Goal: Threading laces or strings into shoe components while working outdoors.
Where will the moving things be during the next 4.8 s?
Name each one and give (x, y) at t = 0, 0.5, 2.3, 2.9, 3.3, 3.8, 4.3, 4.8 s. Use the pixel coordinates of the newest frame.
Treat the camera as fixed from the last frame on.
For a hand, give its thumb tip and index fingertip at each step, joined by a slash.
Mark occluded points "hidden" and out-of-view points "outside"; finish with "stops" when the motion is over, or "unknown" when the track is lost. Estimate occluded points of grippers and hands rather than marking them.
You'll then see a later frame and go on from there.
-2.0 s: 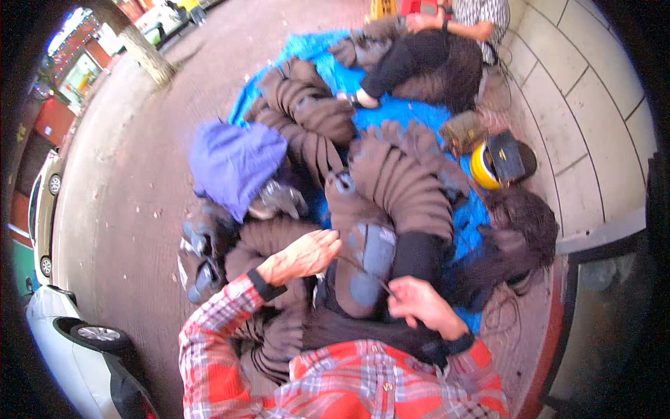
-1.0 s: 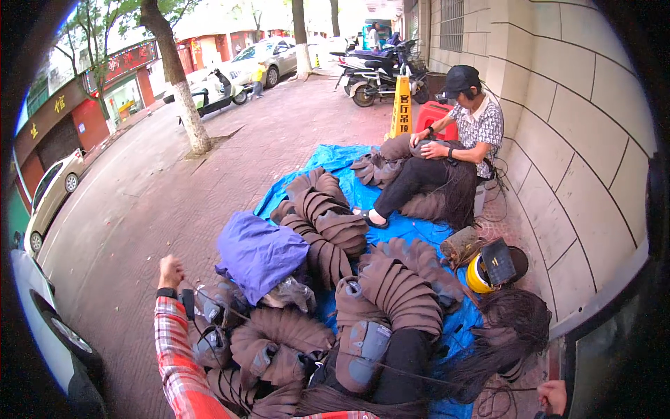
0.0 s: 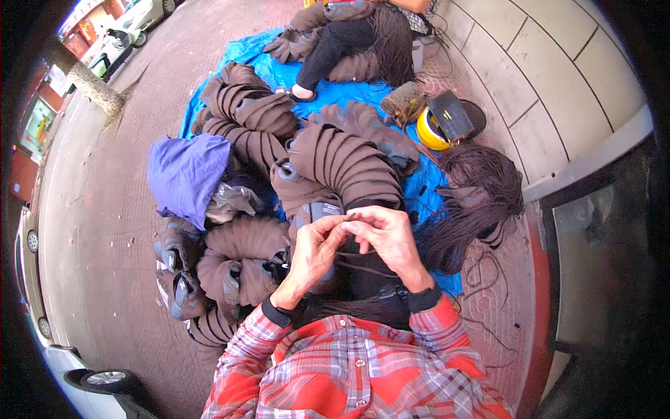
dark brown shoelace: (358, 262) (358, 269) (328, 256) (332, 254) (326, 251) (331, 249) (335, 251) (341, 260)
brown and blue-grey shoe upper: (314, 233) (314, 233) (314, 233) (318, 248) (316, 237) (315, 252) (318, 254) (319, 259)
left hand: (344, 225)/(350, 222) (348, 238)/(352, 234) (144, 224)/(147, 224) (319, 249)/(323, 250) (323, 257)/(326, 258) (328, 255)/(334, 255) (331, 253)/(334, 254) (331, 245)/(332, 241)
right hand: (354, 223)/(351, 217) (348, 233)/(348, 227) (597, 214)/(593, 202) (349, 260)/(348, 259) (336, 262)/(335, 252) (340, 267)/(343, 253) (339, 265)/(346, 256) (342, 267)/(346, 260)

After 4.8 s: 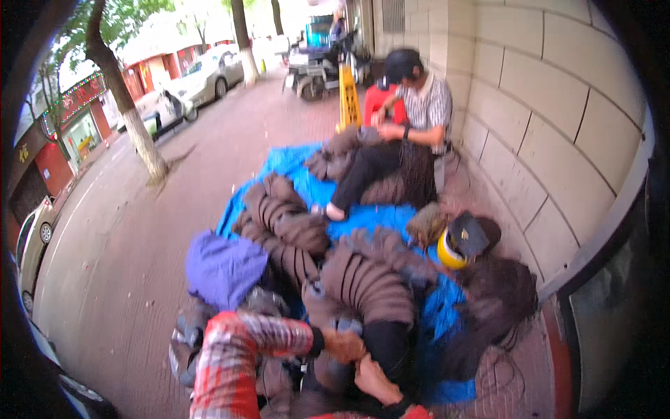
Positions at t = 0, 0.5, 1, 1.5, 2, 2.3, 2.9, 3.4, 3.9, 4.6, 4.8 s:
dark brown shoelace: (357, 360) (346, 354) (327, 348) (305, 342) (289, 361) (289, 367) (335, 352) (336, 352) (360, 364) stops
left hand: (349, 347)/(351, 344) (328, 330)/(329, 321) (307, 347)/(309, 345) (222, 346)/(224, 348) (189, 325)/(190, 326) (240, 310)/(240, 306) (328, 353)/(325, 351) (332, 355)/(330, 350) stops
right hand: (357, 367)/(362, 361) (372, 338)/(370, 335) (336, 337)/(334, 337) (340, 339)/(344, 341) (348, 369)/(348, 366) (338, 357)/(336, 352) (346, 348)/(343, 341) (342, 351)/(335, 347) (345, 350)/(342, 353) stops

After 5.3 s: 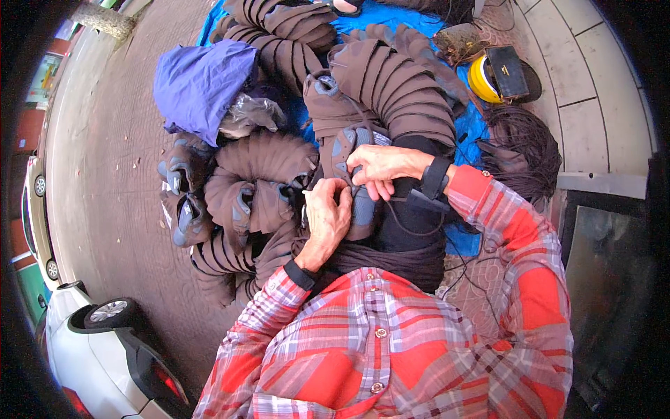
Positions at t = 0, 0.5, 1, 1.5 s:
left hand: (345, 189)/(341, 186) (343, 194)/(339, 187) (371, 119)/(357, 119) (417, 119)/(412, 130)
right hand: (358, 182)/(355, 180) (359, 179)/(357, 175) (468, 106)/(459, 93) (422, 107)/(415, 104)

